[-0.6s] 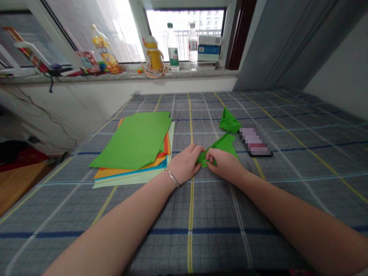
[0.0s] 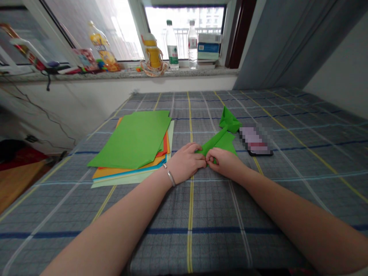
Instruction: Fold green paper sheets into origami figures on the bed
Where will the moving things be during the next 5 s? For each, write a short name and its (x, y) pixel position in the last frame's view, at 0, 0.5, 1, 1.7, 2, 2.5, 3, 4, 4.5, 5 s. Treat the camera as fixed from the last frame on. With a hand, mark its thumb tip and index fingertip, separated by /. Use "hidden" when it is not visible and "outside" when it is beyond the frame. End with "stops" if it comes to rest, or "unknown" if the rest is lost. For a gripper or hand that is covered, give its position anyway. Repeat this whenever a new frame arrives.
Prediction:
partly folded green paper sheet: (217, 144) (217, 144) (217, 144) (215, 148) (217, 150) (219, 150) (222, 148) (219, 149) (218, 142) (208, 138)
left hand: (201, 166)/(205, 168) (197, 165)/(197, 170) (198, 167)/(201, 169) (196, 168)/(201, 167) (201, 167)/(202, 167) (206, 167)/(210, 166) (208, 167)/(221, 164) (200, 158)/(211, 149) (202, 158)/(206, 152) (195, 152)/(201, 135)
right hand: (210, 162)/(208, 162) (211, 162)/(207, 164) (213, 165)/(207, 169) (222, 161)/(218, 164) (225, 151)/(223, 144) (225, 152)/(229, 149) (228, 148)/(231, 145) (223, 150)/(222, 144) (228, 137)/(228, 131) (218, 151)/(215, 151)

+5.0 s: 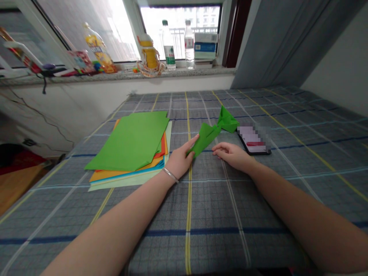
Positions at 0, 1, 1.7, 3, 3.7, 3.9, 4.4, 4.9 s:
partly folded green paper sheet: (205, 138) (211, 133) (201, 146) (198, 149) (195, 147) stops
left hand: (193, 153)/(198, 135) (204, 160)/(211, 151) (205, 163)/(214, 158) (203, 164)/(212, 163) (203, 164)/(211, 163) (202, 164)/(212, 156) (205, 166)/(212, 163) (208, 168)/(212, 165)
right hand: (215, 152)/(212, 152) (213, 151)/(212, 149) (215, 151)/(210, 147) (224, 166)/(219, 164) (214, 164)/(216, 162) (212, 160)/(215, 161) (215, 159)/(217, 159) (215, 157)/(214, 155)

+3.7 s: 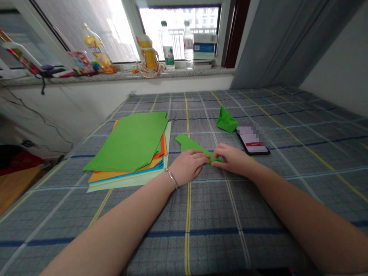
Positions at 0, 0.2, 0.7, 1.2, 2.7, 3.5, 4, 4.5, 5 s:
left hand: (202, 164)/(211, 163) (202, 164)/(211, 156) (204, 166)/(211, 163) (207, 168)/(211, 165) (205, 169)/(212, 165) (212, 172)/(218, 165) (204, 166)/(207, 165) (202, 161)/(206, 153) (194, 151)/(186, 141)
right hand: (213, 164)/(215, 162) (211, 161)/(214, 161) (214, 159)/(216, 159) (214, 157)/(213, 155) (223, 161)/(209, 144) (224, 160)/(210, 146) (225, 160)/(210, 147) (212, 161)/(214, 156) (210, 161)/(217, 159)

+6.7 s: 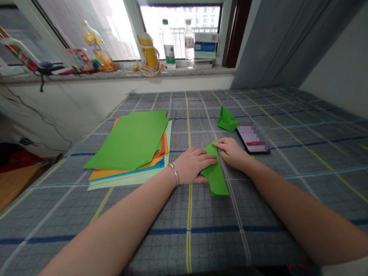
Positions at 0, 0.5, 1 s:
partly folded green paper sheet: (215, 170) (223, 167) (216, 157)
left hand: (211, 183)/(218, 162) (221, 182)/(231, 170) (220, 173)/(227, 162)

